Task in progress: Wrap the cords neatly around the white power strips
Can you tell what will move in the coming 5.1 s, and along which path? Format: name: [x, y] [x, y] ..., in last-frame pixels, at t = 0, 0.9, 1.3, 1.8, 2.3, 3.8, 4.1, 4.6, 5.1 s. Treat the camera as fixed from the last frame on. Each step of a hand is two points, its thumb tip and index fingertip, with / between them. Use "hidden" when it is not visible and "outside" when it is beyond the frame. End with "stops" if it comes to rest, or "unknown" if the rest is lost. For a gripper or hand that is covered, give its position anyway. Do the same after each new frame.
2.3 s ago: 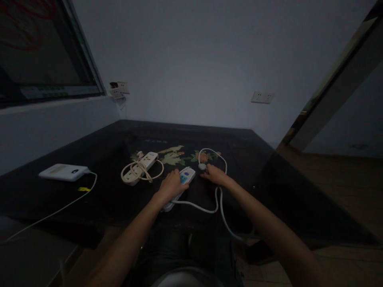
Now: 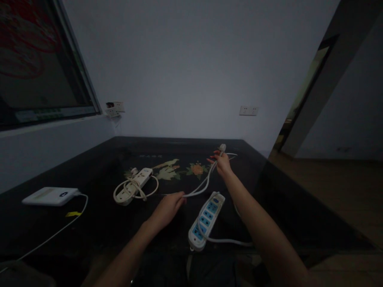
white power strip with blue sockets: [206, 220] [206, 220] [206, 220] [206, 220] [207, 220] [207, 204] [203, 185] [181, 171] [180, 172]
right hand: [213, 156]/[214, 153] [193, 203]/[190, 204] [184, 186]/[183, 186] [209, 205]/[205, 206] [215, 244]/[205, 220] [208, 203]/[210, 191] [205, 184]/[205, 174] [205, 157]/[205, 156] [188, 173]/[182, 172]

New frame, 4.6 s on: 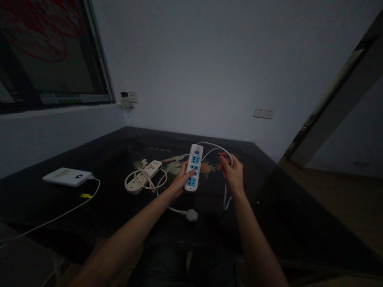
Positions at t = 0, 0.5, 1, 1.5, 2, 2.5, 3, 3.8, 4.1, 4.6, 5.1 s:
white power strip with blue sockets: [194, 167] [192, 168] [188, 163] [186, 162] [184, 161] [189, 161] [189, 160] [188, 162] [189, 162] [190, 162] [194, 160]
left hand: [196, 170]/[193, 163] [195, 170]/[192, 161] [183, 161]/[190, 163] [188, 164]/[186, 160] [185, 162]/[186, 161] [187, 163]/[188, 161] [187, 163]/[189, 161] [185, 163]/[188, 163] [187, 164]/[188, 163] stops
right hand: [221, 157]/[219, 155] [202, 170]/[195, 169] [191, 179]/[186, 171] [190, 181]/[186, 171] [195, 177]/[195, 177] [204, 177]/[207, 184] [197, 180]/[196, 185] [195, 183]/[194, 188] [193, 185]/[193, 189] [203, 173]/[204, 176] [208, 176]/[210, 182]

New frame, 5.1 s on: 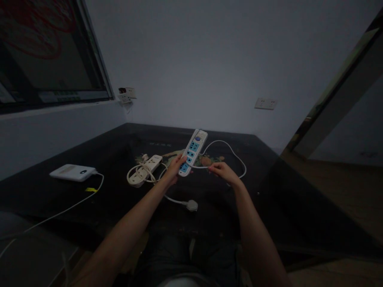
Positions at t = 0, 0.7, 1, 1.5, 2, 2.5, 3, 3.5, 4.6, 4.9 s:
white power strip with blue sockets: [193, 152] [212, 182] [213, 184] [200, 170] [195, 158] [196, 158] [196, 158] [194, 157] [198, 161] [202, 163]
left hand: [188, 157]/[190, 155] [199, 184]/[200, 175] [201, 188]/[202, 179] [196, 176]/[197, 162] [191, 163]/[190, 158] [191, 160]/[192, 162] [191, 159]/[193, 162] [188, 157]/[190, 161] [194, 163]/[194, 164] [197, 168]/[195, 164]

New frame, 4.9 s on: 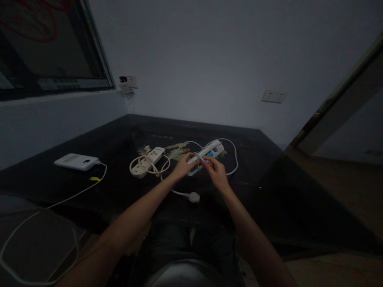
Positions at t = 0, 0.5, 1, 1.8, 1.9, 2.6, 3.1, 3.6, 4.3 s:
right hand: [204, 162]/[201, 162] [204, 162]/[201, 164] [202, 164]/[199, 168] [200, 169]/[201, 166] [200, 169]/[201, 166] [200, 170]/[202, 166] [210, 158]/[206, 163] [205, 162]/[202, 166] [203, 162]/[203, 168]

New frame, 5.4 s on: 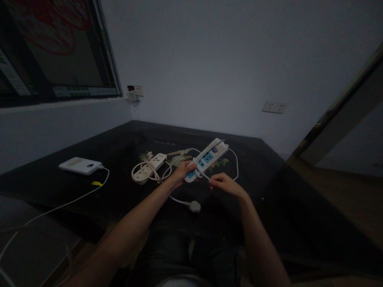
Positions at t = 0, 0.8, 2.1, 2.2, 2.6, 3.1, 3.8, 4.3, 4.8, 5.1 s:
white power strip with blue sockets: [205, 160] [212, 176] [210, 178] [209, 178] [205, 173] [199, 159] [198, 158] [200, 159] [203, 161] [205, 164]
left hand: [198, 165]/[201, 167] [199, 183]/[203, 177] [204, 185]/[201, 162] [204, 184]/[200, 162] [202, 179]/[200, 169] [197, 165]/[196, 160] [195, 161]/[196, 162] [196, 160]/[197, 164] [193, 165]/[199, 165] [192, 168]/[199, 167]

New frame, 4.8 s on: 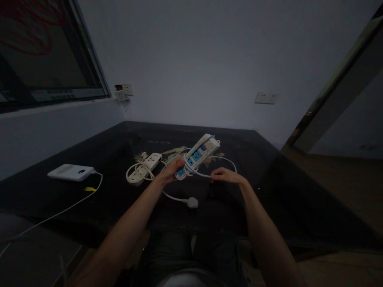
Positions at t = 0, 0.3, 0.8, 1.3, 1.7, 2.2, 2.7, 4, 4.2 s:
white power strip with blue sockets: [197, 157] [199, 160] [206, 172] [207, 175] [204, 171] [198, 157] [195, 157] [198, 162] [187, 153]
left hand: [187, 162]/[194, 161] [186, 166]/[194, 164] [194, 178]/[199, 172] [197, 183]/[199, 171] [197, 180]/[199, 163] [194, 165]/[192, 155] [192, 159]/[193, 158] [194, 164]/[197, 164] [179, 154]/[190, 159]
right hand: [210, 179]/[212, 183] [215, 171]/[220, 176] [214, 169]/[218, 173] [197, 155]/[202, 155] [195, 160]/[198, 161] [199, 164]/[194, 164] [204, 169]/[204, 176] [207, 179]/[208, 185] [213, 182]/[214, 184]

